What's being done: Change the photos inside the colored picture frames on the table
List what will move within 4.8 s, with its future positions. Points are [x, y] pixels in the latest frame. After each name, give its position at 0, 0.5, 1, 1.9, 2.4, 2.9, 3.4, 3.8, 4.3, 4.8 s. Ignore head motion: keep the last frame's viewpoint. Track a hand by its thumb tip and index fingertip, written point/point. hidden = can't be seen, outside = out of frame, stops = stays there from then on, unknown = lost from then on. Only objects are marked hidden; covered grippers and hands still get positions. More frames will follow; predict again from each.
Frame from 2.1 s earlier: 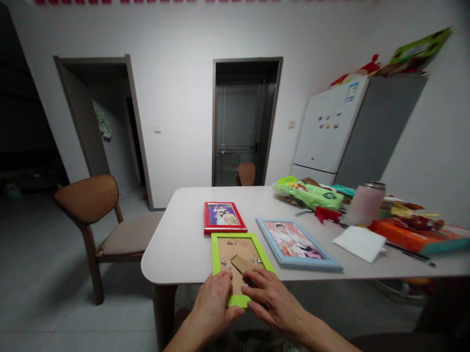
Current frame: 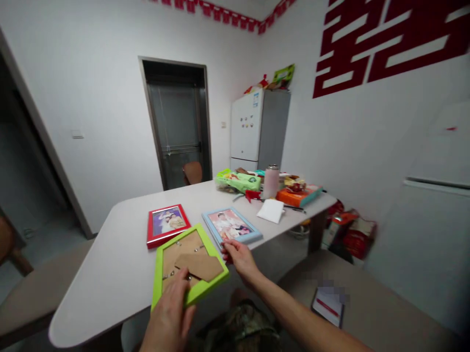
lime green picture frame: [187, 266] [218, 219] [228, 223] stops
red picture frame: [167, 223] [167, 223] [167, 223] [161, 243] [192, 249] [183, 270] [186, 273] [187, 273] [181, 276] [183, 275]
brown backing board with stand: hidden hidden hidden hidden hidden [200, 268] [188, 271] [181, 274] [169, 279] [168, 278]
purple wedding photo with cream back: [167, 221] [167, 221] [167, 221] [162, 241] hidden hidden hidden hidden hidden hidden
left hand: [192, 304]/[195, 284] [209, 232]/[199, 221] [220, 244]/[218, 234] [154, 255]/[159, 249] unknown
right hand: [222, 245]/[215, 249] [232, 223]/[228, 220] [245, 217]/[242, 212] [171, 269]/[166, 257] [211, 228]/[200, 223] [210, 259]/[206, 257] [204, 260]/[204, 259] [198, 257]/[196, 260] [189, 295]/[180, 297] [165, 278]/[161, 279]

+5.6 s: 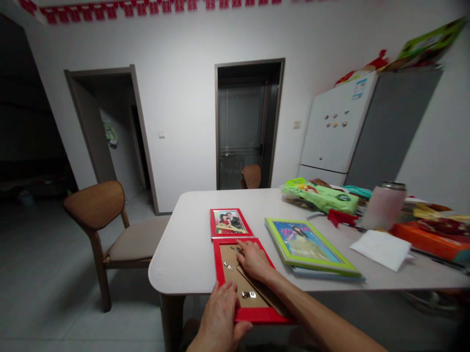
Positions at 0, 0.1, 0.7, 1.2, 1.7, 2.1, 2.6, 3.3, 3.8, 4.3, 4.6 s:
red picture frame: [249, 277] [252, 277] [256, 279] [257, 276] [256, 276] [261, 269] [260, 274] [257, 278] stops
brown backing board with stand: [248, 276] [251, 276] [250, 267] [205, 265] [199, 271] [193, 271] stops
purple wedding photo with cream back: hidden hidden hidden [253, 274] [253, 274] [251, 261] [217, 265] [219, 274] [223, 247] [262, 272] [255, 272]
left hand: [248, 329]/[242, 291] [248, 330]/[242, 292] [245, 316]/[237, 278] [190, 267]/[182, 253] [176, 273]/[170, 255] [276, 301]/[265, 264] [200, 269]/[198, 251] [202, 288]/[203, 274] [224, 269]/[224, 247] [232, 274]/[223, 256] [245, 306]/[237, 277]
right hand: [240, 253]/[237, 244] [246, 262]/[242, 253] [262, 273]/[253, 262] [267, 263]/[262, 253] [279, 272]/[274, 251] [272, 257]/[272, 237] [279, 267]/[273, 253] [259, 270]/[255, 258] [230, 243]/[224, 237] [270, 258]/[261, 243] [265, 257]/[254, 250]

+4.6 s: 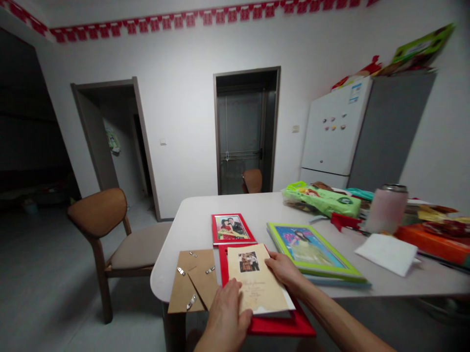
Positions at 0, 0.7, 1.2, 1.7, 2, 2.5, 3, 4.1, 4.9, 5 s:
brown backing board with stand: [195, 279] [195, 279] [194, 279] [223, 274] [256, 284] [257, 281] [258, 281] [253, 284] stops
left hand: [248, 315]/[239, 284] [258, 342]/[252, 297] [211, 324]/[216, 286] [214, 309]/[213, 281] [251, 323]/[247, 296] [264, 346]/[252, 300] [262, 339]/[250, 296] [259, 342]/[247, 294] [259, 351]/[244, 296] outside/[249, 299]
right hand: [267, 263]/[256, 257] [265, 270]/[265, 260] [221, 280]/[219, 273] [239, 293]/[229, 279] [276, 301]/[263, 286] [271, 280]/[265, 277] [271, 275]/[271, 282] [240, 278]/[234, 279] [243, 253]/[245, 256] [242, 252]/[245, 256]

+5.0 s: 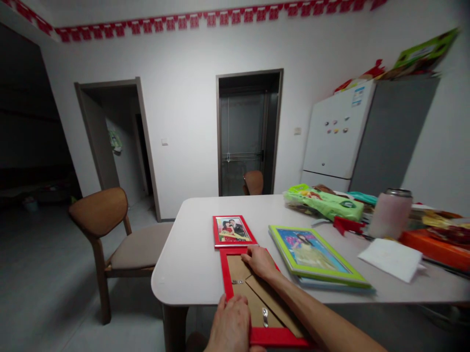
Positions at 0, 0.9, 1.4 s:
red picture frame: [260, 292] [308, 245] [320, 248]
left hand: outside/[252, 302] [307, 260]/[290, 240] [311, 273]/[306, 254]
right hand: [244, 253]/[247, 258] [324, 247]/[312, 243] [336, 241]/[331, 238]

